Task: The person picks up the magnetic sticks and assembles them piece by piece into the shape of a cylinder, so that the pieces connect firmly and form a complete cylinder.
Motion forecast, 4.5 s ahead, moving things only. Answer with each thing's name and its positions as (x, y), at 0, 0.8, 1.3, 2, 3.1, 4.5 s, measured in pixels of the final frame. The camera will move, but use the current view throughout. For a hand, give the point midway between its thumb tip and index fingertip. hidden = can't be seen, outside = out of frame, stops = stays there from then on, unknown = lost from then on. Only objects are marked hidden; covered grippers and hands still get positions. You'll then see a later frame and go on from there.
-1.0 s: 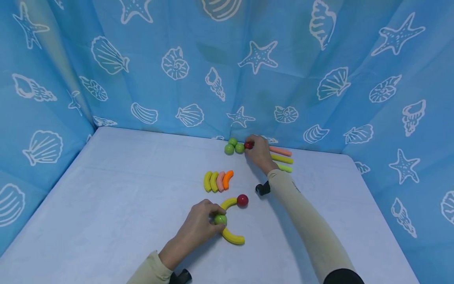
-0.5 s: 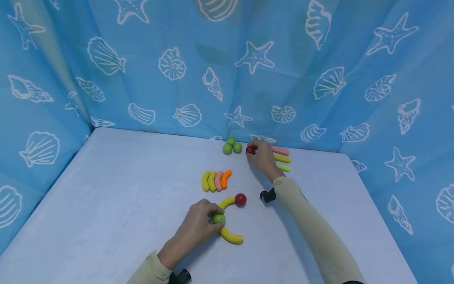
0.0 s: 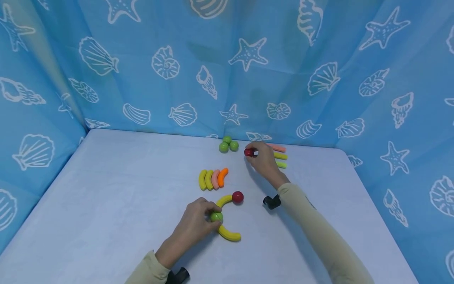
red magnetic ball: (249, 152) (255, 169) (261, 181) (259, 203) (249, 229) (249, 227)
right hand: (249, 152) (255, 169) (261, 180) (260, 202) (250, 226) (250, 224)

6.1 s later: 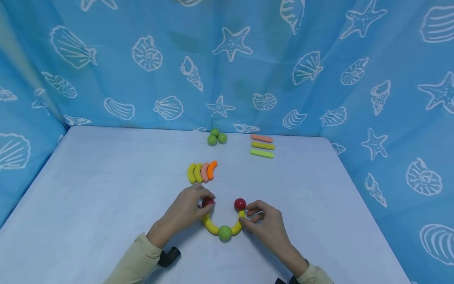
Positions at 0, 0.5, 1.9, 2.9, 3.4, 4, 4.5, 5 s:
red magnetic ball: (240, 205) (231, 201) (226, 196) stops
red magnetic ball: (208, 204) (206, 217) (217, 229) stops
green magnetic ball: (225, 233) (236, 233) (247, 220) stops
curved yellow magnetic stick: (210, 226) (218, 235) (235, 234) stops
curved yellow magnetic stick: (239, 224) (241, 215) (240, 202) stops
curved yellow magnetic stick: (191, 174) (191, 174) (191, 174) (191, 174) (190, 175) (189, 176) (192, 189) (205, 206)
left hand: (218, 201) (215, 214) (224, 226) (193, 167) (195, 168) (196, 170) (199, 183) (212, 198)

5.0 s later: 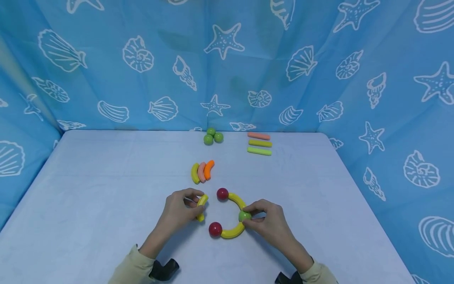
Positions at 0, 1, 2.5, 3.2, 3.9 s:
red magnetic ball: (223, 194) (223, 194) (219, 198) (214, 198) (215, 197)
curved yellow magnetic stick: (201, 207) (209, 210) (210, 210) (209, 217) (207, 215)
left hand: (209, 198) (217, 203) (216, 204) (218, 193) (220, 192)

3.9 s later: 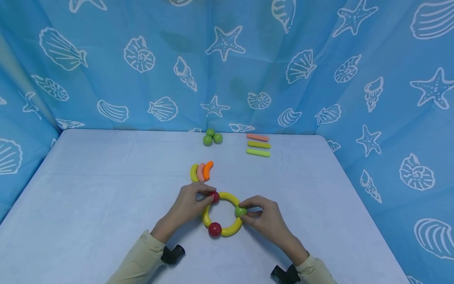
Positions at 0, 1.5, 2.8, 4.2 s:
red magnetic ball: (214, 197) (214, 197) (226, 199) (223, 192)
red magnetic ball: (215, 230) (215, 230) (210, 227) (207, 218)
green magnetic ball: (240, 211) (241, 213) (243, 226) (238, 220)
curved yellow magnetic stick: (233, 229) (233, 229) (226, 237) (222, 228)
curved yellow magnetic stick: (229, 197) (231, 198) (241, 208) (237, 202)
curved yellow magnetic stick: (206, 215) (206, 209) (212, 207) (209, 198)
left hand: (219, 193) (217, 221) (219, 225) (215, 214)
right hand: (243, 209) (268, 162) (254, 151) (256, 151)

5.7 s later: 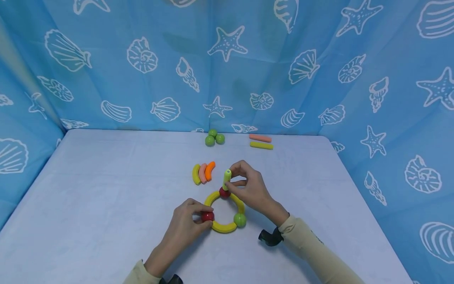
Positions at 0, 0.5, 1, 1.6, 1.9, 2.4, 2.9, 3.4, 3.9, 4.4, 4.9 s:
straight yellow magnetic stick: (261, 145) (261, 145) (261, 145) (261, 145) (261, 145) (261, 145) (255, 144) (256, 149) (256, 149) (257, 157) (252, 169)
right hand: (231, 176) (230, 177) (230, 178) (249, 168) (260, 155) (260, 146) (259, 145) (260, 149) (260, 150) (258, 158) (253, 170)

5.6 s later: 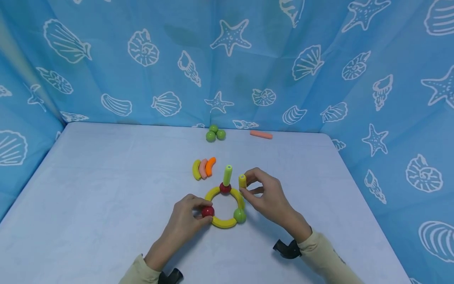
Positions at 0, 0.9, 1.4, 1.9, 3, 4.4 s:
straight yellow magnetic stick: (243, 184) (213, 201) (209, 203) stops
right hand: (243, 183) (215, 199) (211, 202) (210, 203) (254, 179) (264, 143)

